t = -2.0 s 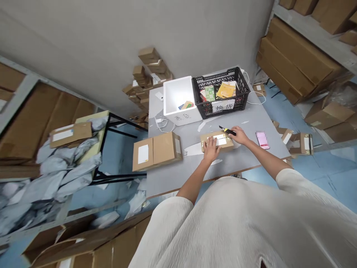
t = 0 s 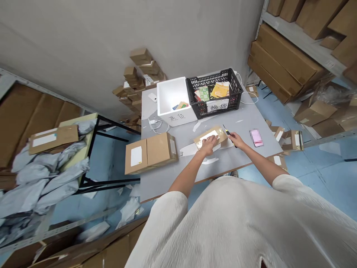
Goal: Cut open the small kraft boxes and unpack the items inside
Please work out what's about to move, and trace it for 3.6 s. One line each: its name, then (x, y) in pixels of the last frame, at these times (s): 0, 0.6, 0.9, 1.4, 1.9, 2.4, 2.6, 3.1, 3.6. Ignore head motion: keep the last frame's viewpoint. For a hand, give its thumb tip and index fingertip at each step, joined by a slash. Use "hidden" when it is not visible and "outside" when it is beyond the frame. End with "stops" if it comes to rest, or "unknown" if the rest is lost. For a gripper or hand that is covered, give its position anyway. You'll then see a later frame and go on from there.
left hand: (214, 152)/(219, 136) (216, 149)/(218, 140) (216, 150)/(219, 141) (216, 150)/(218, 141) (212, 141)/(214, 133) (211, 141)/(213, 134) (211, 140)/(213, 133) (211, 140)/(212, 133) (213, 143)/(212, 135)
right hand: (227, 135)/(228, 136) (229, 139)/(232, 141) (231, 138)/(230, 137) (229, 142)/(233, 144) (232, 138)/(232, 141) (232, 144)/(229, 139) (232, 144)/(228, 139) (231, 142)/(228, 137) (233, 138)/(232, 134)

